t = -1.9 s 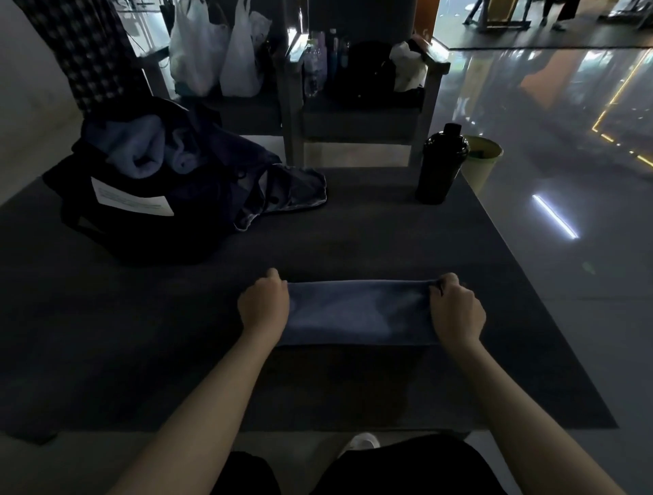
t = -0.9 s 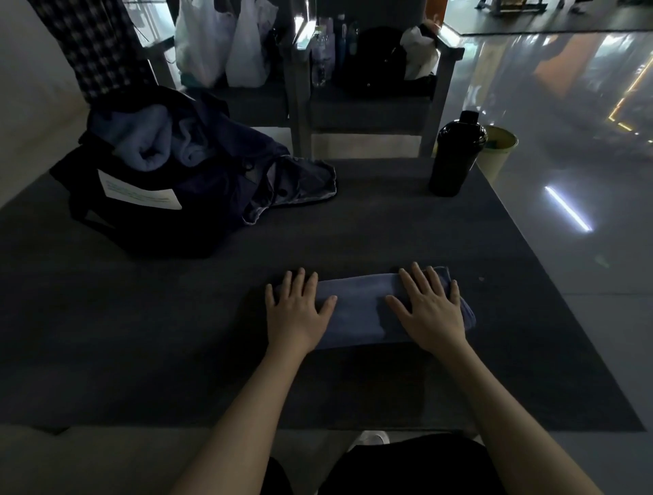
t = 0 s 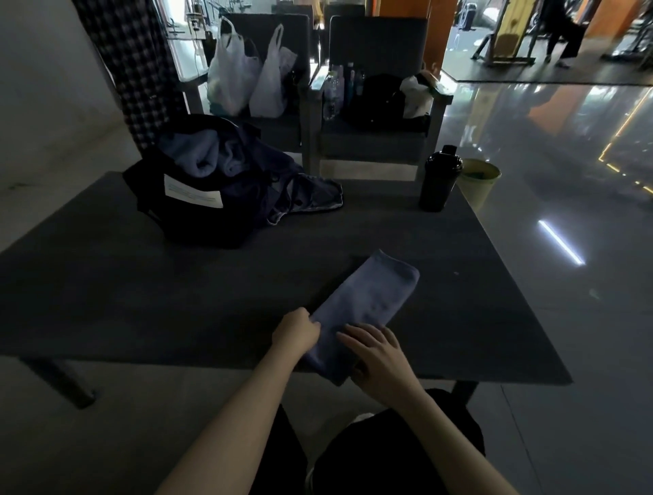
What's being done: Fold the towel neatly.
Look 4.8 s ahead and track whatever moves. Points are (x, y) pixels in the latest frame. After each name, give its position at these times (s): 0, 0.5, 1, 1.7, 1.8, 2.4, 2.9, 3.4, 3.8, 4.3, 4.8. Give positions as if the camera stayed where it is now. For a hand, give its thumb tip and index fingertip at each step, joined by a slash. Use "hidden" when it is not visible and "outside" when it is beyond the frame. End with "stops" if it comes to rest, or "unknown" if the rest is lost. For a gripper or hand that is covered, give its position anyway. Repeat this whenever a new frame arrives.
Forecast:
blue-grey towel: (361, 309) (364, 311) (373, 298) (373, 299) (373, 301) (373, 315) (356, 320) (302, 276) (280, 254) (285, 245) (246, 101)
left hand: (317, 318)/(308, 318) (323, 298)/(337, 303) (356, 292)/(352, 294) (370, 284)/(362, 259) (367, 287)/(359, 267) (365, 301)/(356, 280) (354, 317)/(338, 293) (271, 265)/(273, 259) (255, 284)/(255, 275) (246, 274)/(239, 264) (173, 175)/(174, 192)
right hand: (346, 377)/(337, 344) (378, 320)/(378, 332) (385, 297)/(390, 291) (389, 284)/(386, 257) (388, 288)/(385, 266) (378, 297)/(386, 283) (370, 320)/(372, 298) (320, 268)/(328, 259) (302, 252)/(307, 249) (307, 253)/(309, 247) (276, 127)/(275, 112)

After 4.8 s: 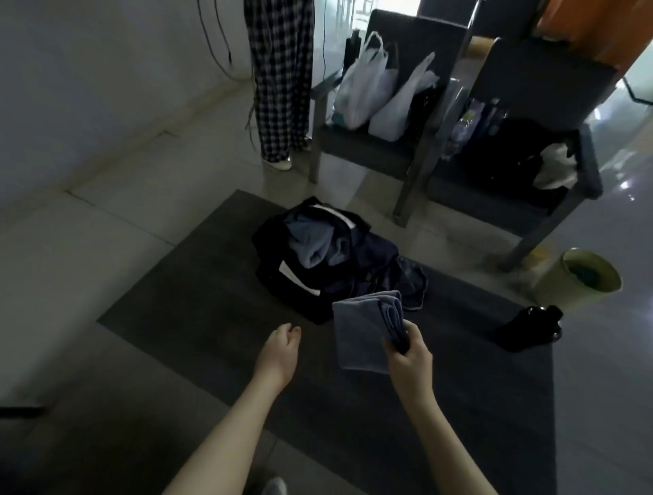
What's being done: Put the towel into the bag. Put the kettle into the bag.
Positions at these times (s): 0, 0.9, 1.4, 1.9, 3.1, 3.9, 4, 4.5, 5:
blue-grey towel: (367, 331) (310, 247) (308, 260) (311, 258) (313, 248) (290, 247) stops
navy duffel bag with white labels: (329, 259) (329, 259) (327, 257) (331, 257) (328, 265) (304, 263) stops
left hand: (295, 326)/(290, 320) (280, 223)/(277, 226) (281, 221)/(274, 217) (281, 212)/(281, 214) (299, 247)/(310, 243) (414, 301)/(416, 286) (436, 308)/(438, 293) (463, 322)/(468, 307) (427, 346)/(446, 318)
right hand: (385, 338)/(387, 323) (316, 224)/(321, 221) (306, 249)/(306, 242) (295, 260)/(305, 246) (318, 269)/(326, 254) (458, 326)/(471, 313) (481, 333)/(496, 322) (526, 315)/(571, 309) (510, 319)/(551, 308)

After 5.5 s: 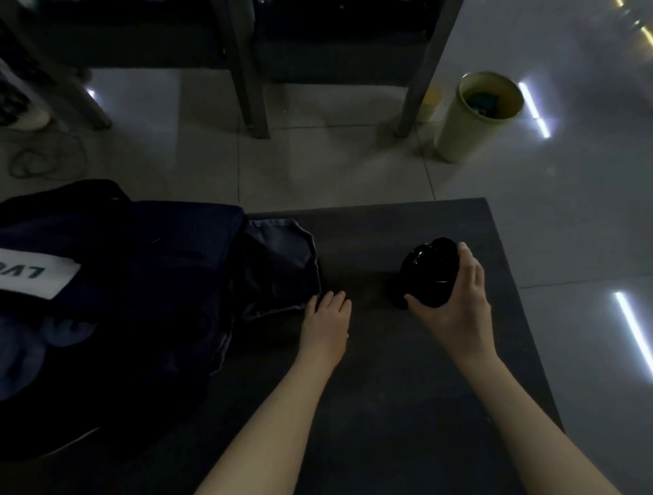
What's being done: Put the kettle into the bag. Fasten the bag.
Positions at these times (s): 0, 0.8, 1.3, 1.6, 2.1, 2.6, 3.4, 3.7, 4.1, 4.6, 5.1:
navy duffel bag with white labels: (112, 311) (98, 309) (75, 315) (51, 317) (54, 325) (85, 326) (57, 337) (84, 336) (95, 340) (115, 342) (163, 334)
black shaker bottle (kettle): (428, 274) (276, 296) (251, 290) (237, 282) hidden hidden hidden hidden hidden hidden hidden
left hand: (342, 328)/(347, 290) (153, 374)/(163, 365) (139, 337)/(144, 338) (99, 359)/(104, 358) (91, 387)/(105, 386) (135, 386)/(92, 345) (111, 386)/(80, 412) (150, 400)/(142, 393) (118, 432)/(116, 386) outside outside
right hand: (407, 298)/(457, 244) (232, 340)/(279, 274) (208, 338)/(245, 273) (193, 339)/(218, 273) (168, 348)/(198, 319) (186, 367)/(195, 340) (172, 361)/(166, 355) (196, 359)/(163, 383) (186, 388)/(175, 386) (94, 429)/(139, 382) outside

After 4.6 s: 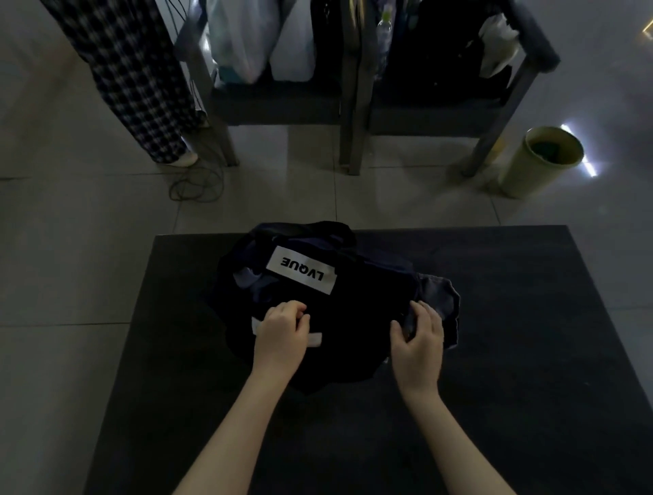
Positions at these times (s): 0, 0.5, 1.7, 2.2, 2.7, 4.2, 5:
navy duffel bag with white labels: (321, 304) (317, 295) (300, 296) (294, 299) (297, 302) (305, 304) (297, 309)
left hand: (305, 313)/(305, 303) (225, 264)/(219, 261) (183, 286)/(188, 288) (179, 291)/(183, 297) (170, 290)/(176, 295) (241, 330)/(238, 323) (316, 350)/(318, 327)
right hand: (395, 321)/(412, 302) (261, 298)/(267, 268) (208, 305)/(212, 277) (205, 304)/(210, 300) (234, 311)/(233, 314) (267, 319)/(275, 321) (337, 325)/(344, 327)

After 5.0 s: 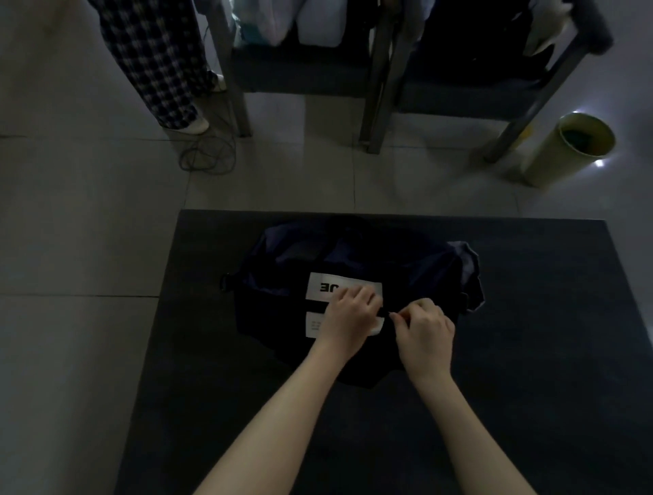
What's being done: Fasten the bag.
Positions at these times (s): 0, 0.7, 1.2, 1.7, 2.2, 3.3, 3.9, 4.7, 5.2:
navy duffel bag with white labels: (349, 298) (362, 297) (370, 301) (343, 300) (366, 309) (376, 326) (369, 313) (392, 359) (423, 404)
left hand: (367, 340)/(370, 317) (364, 316)/(369, 301) (460, 332)/(437, 323) (437, 330)/(422, 321) (444, 324)/(434, 324) (468, 357)/(439, 340) (435, 352)/(426, 336) (444, 401)/(436, 383) (461, 398)/(447, 385)
right hand: (394, 317)/(401, 319) (464, 310)/(470, 315) (489, 297)/(483, 294) (469, 300)/(483, 287) (462, 327)/(458, 323) (463, 339)/(457, 334) (449, 308)/(451, 285) (473, 356)/(465, 359) (507, 368)/(498, 369)

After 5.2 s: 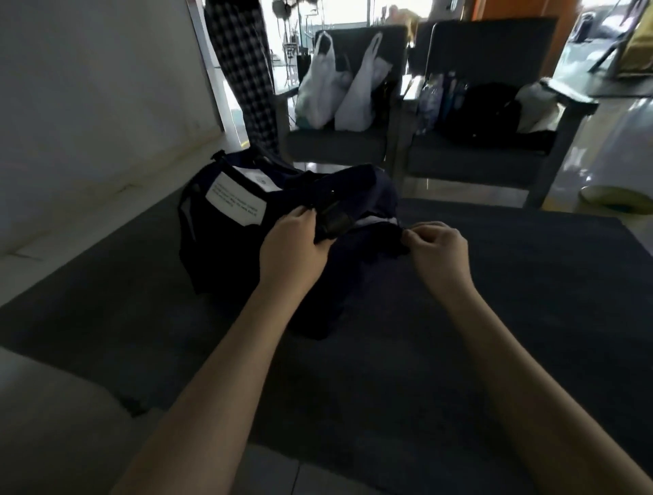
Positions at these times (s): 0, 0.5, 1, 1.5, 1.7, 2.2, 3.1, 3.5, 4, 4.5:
navy duffel bag with white labels: (289, 240) (279, 249) (278, 254) (278, 253) (280, 253) (281, 247) (291, 255) (292, 260) (287, 262) (296, 260)
left hand: (331, 232)/(318, 217) (320, 261)/(312, 245) (325, 261)/(316, 248) (312, 252)/(308, 242) (351, 275)/(345, 254) (346, 249)/(346, 251) (292, 272)/(299, 277) (279, 286)/(290, 302) (265, 315)/(271, 347) (280, 335)/(290, 356)
right hand: (407, 232)/(401, 243) (361, 247)/(357, 243) (347, 256)/(345, 254) (360, 269)/(355, 270) (360, 265)/(351, 265) (362, 276)/(357, 228) (322, 287)/(312, 263) (324, 283)/(322, 277) (305, 317)/(291, 304) (318, 299)/(314, 293)

